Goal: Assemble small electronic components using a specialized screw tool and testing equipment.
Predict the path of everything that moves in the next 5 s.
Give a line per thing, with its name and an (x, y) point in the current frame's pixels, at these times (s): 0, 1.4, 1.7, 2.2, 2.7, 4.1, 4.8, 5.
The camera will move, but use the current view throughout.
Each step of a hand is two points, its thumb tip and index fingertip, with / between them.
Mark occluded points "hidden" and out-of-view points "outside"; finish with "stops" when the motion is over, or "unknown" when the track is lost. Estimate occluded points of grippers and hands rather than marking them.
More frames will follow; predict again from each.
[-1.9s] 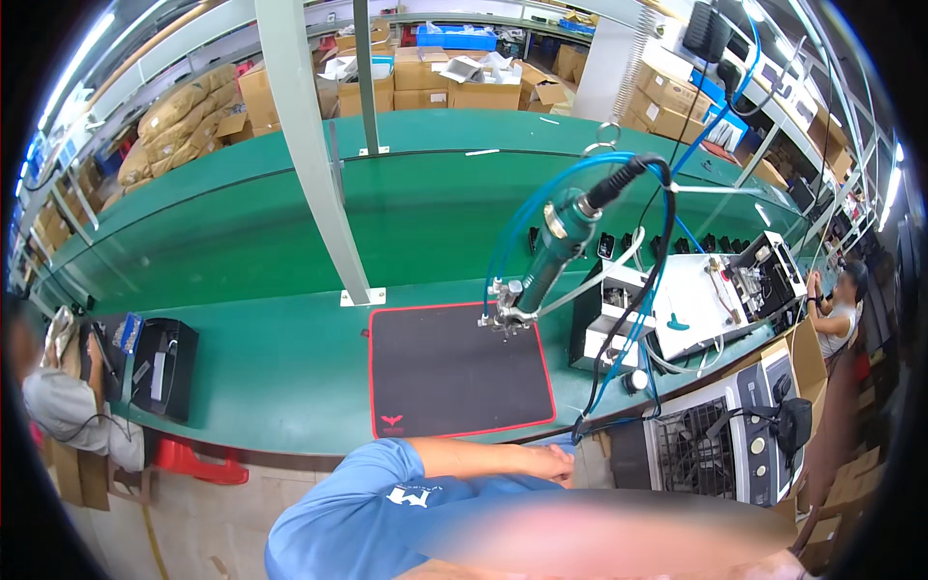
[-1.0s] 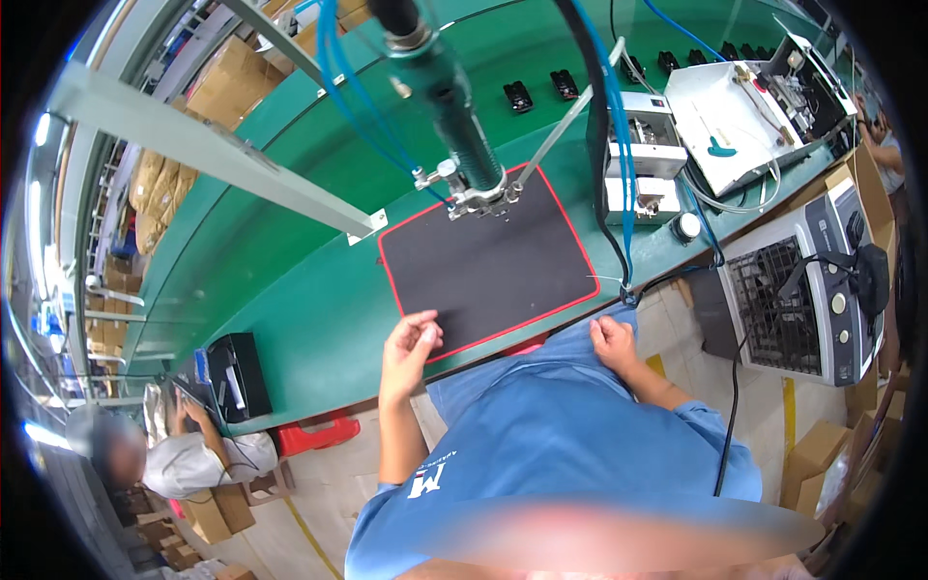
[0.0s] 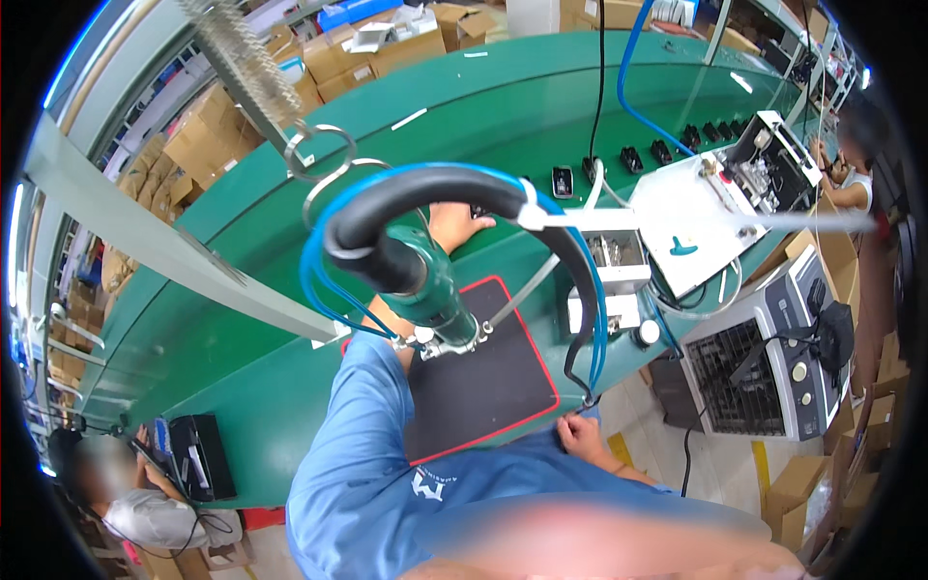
green pneumatic screwdriver: (428, 290) (428, 290) (428, 290) (439, 300) (452, 349) (441, 339) stops
small black plastic housing: (477, 209) (362, 446) (371, 417) (410, 415) (409, 420) (427, 409) stops
left hand: (491, 227)/(469, 178) (455, 378)/(429, 327) (457, 373)/(424, 325) (482, 397)/(455, 345) (482, 398)/(459, 354) stops
right hand: (558, 421)/(566, 429) (884, 407)/(885, 375) (533, 396)/(541, 287) (479, 282)/(426, 243) (547, 346)/(428, 289) (539, 346)/(421, 276) (511, 354)/(418, 302) (505, 355)/(417, 301)

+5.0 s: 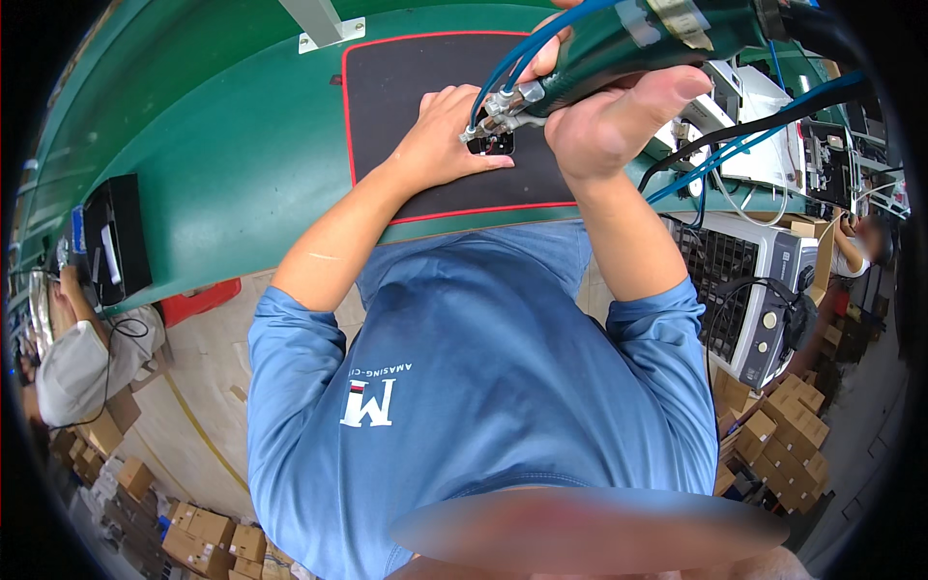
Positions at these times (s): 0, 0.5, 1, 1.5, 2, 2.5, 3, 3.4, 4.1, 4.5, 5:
green pneumatic screwdriver: (626, 43) (595, 29) (678, 106) (677, 126) (687, 145) (649, 25) (643, 72) (665, 42) (753, 20) (764, 31) (773, 54)
small black plastic housing: (493, 138) (488, 131) (430, 0) outside stops
small black plastic housing: hidden hidden outside outside outside (478, 149) (475, 155) (475, 142) stops
left hand: (507, 166)/(502, 99) (506, 164)/(496, 100) (434, 25)/outside outside (549, 21)/outside (497, 173)/(476, 102) (503, 184)/(484, 113) (502, 174)/(485, 98) (502, 75)/(525, 74) (522, 68)/(537, 71) (527, 64)/(544, 71)
right hand: (719, 104)/outside (713, 90)/outside (749, 174)/(622, 54) (726, 189)/(646, 81) (733, 204)/(652, 98) (748, 95)/outside (721, 147)/(548, 23) (770, 126)/outside (869, 139)/outside (865, 147)/outside (864, 175)/outside

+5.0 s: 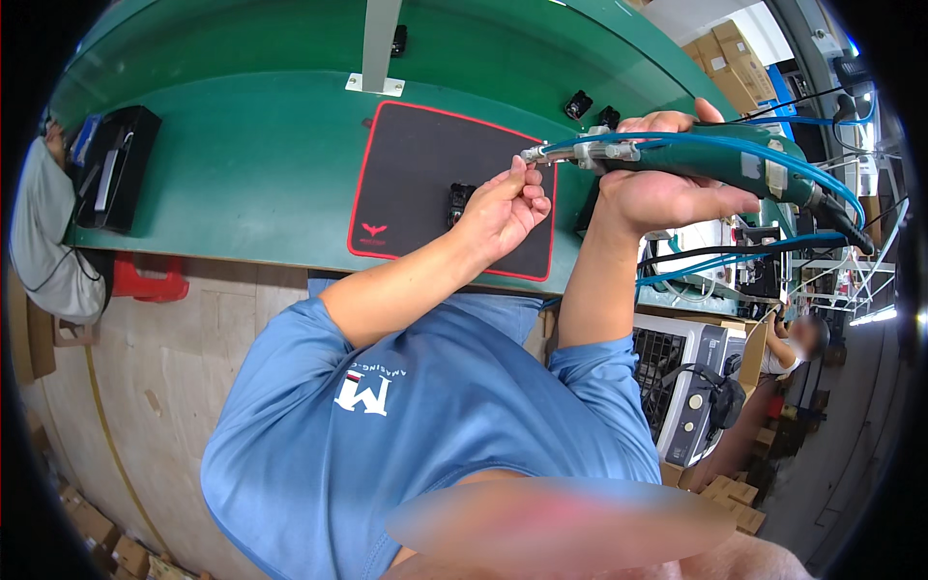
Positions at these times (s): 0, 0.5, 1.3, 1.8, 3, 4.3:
green pneumatic screwdriver: (703, 157) (705, 167) (704, 170) (712, 153) (652, 154) (654, 130)
left hand: (516, 157)/(528, 164) (516, 162)/(527, 168) (501, 164)/(511, 172) (527, 167)/(539, 178) (471, 250)/(474, 189) (477, 248)/(479, 185)
right hand: (763, 220)/(689, 100) (761, 239)/(697, 111) (750, 232)/(692, 115) (766, 221)/(702, 106) (750, 197)/(669, 83) (728, 157)/(662, 74)

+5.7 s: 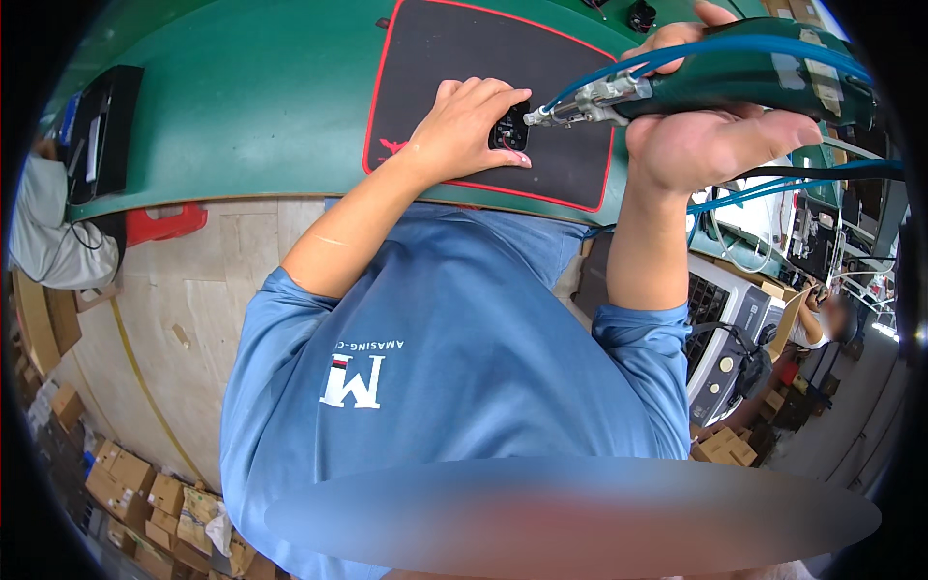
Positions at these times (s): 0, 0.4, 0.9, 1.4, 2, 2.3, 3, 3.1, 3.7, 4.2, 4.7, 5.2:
green pneumatic screwdriver: (732, 75) (773, 90) (702, 65) (687, 19) (710, 3) (702, 10) outside outside (743, 79) (705, 87) (698, 96) (743, 80)
small black plastic housing: (509, 126) (498, 125) (486, 123) (429, 100) (415, 90) (416, 93) (427, 101) (443, 107) (507, 125) stops
right hand: (831, 145)/(745, 10) (880, 192)/(773, 9) (742, 79)/(663, 31) (724, 58)/(645, 7) (760, 55)/outside (751, 65)/outside (683, 14)/outside (678, 12)/outside (835, 176)/(740, 10) (782, 173)/(644, 19) (764, 177)/(636, 35) (830, 174)/outside

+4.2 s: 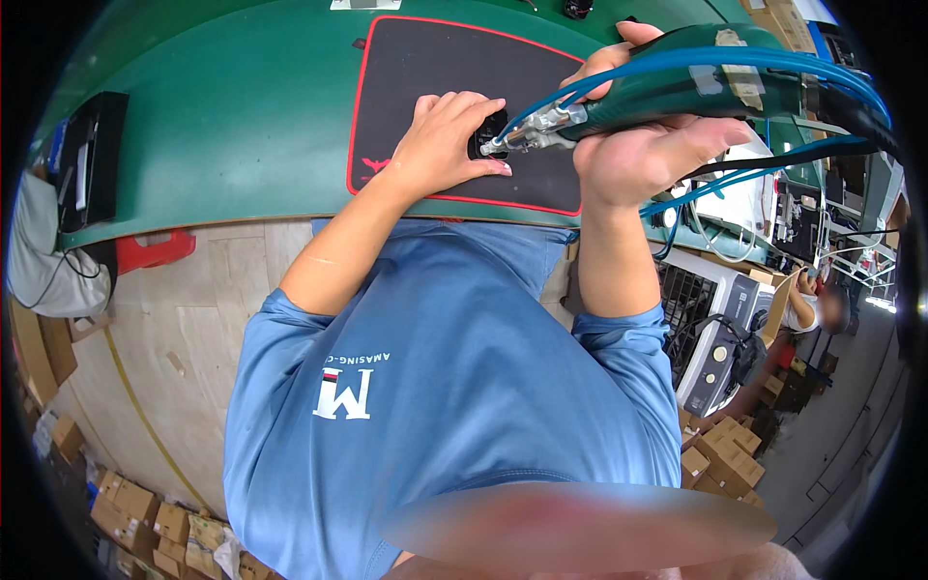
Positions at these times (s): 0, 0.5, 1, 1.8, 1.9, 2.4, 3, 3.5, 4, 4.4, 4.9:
green pneumatic screwdriver: (674, 84) (669, 94) (710, 74) (630, 65) (639, 43) (737, 127) (729, 142) (718, 77) (684, 97) (676, 91) (659, 91)
small black plastic housing: (489, 136) (499, 133) (504, 131) (502, 130) (499, 126) (494, 4) outside stops
small black plastic housing: outside outside outside outside outside outside outside (488, 130) stops
left hand: (501, 173)/(501, 104) (505, 172)/(500, 103) (499, 176)/(501, 106) (501, 177)/(497, 113) (496, 168)/(487, 103) outside (477, 9)/outside (498, 164)/(502, 96) (499, 168)/(507, 105) stops
right hand: (756, 160)/(613, 23) (739, 166)/(606, 39) (802, 156)/outside (704, 125)/(570, 15) (745, 137)/outside (781, 183)/(712, 76) (759, 192)/(689, 99) (782, 171)/(660, 32) (768, 179)/(625, 28) (749, 173)/(622, 32) (730, 164)/(597, 42)

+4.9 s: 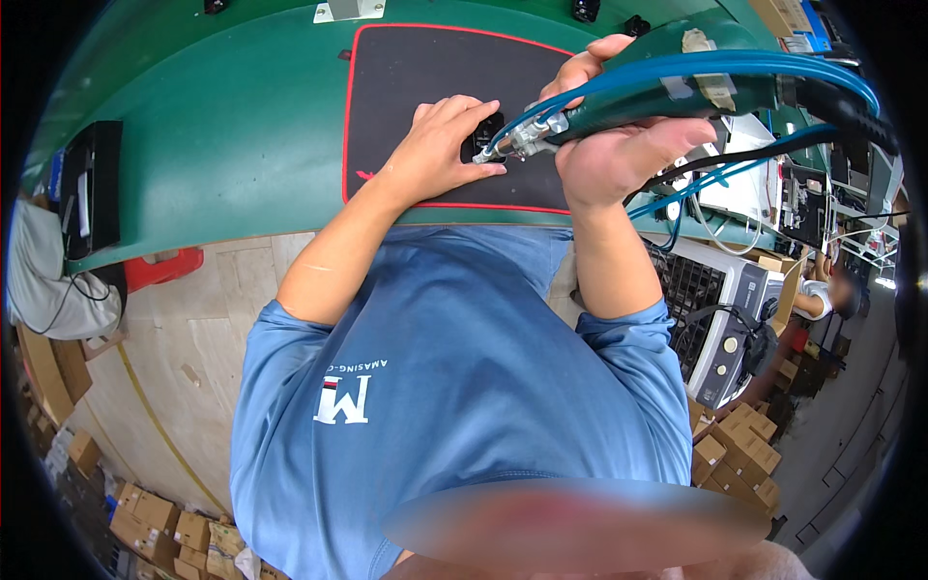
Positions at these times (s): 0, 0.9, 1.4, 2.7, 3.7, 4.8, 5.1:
green pneumatic screwdriver: (645, 84) (640, 65) (604, 53) (717, 129) (652, 97) (669, 84) (671, 83)
small black plastic housing: (484, 138) (483, 147) (482, 148) outside hidden hidden hidden
small black plastic housing: outside outside outside (490, 10) (482, 153) stops
left hand: (495, 172)/(497, 106) (496, 175)/(494, 114) (490, 175)/(495, 109) (483, 38)/outside (495, 182)/(496, 115) (487, 165)/(479, 149) (486, 163)/(477, 150)
right hand: (724, 158)/(579, 37) (731, 127)/(593, 11) (681, 114)/(541, 10) (763, 207)/(669, 65) (729, 174)/(608, 42) (749, 173)/(671, 18) (752, 175)/(646, 22)

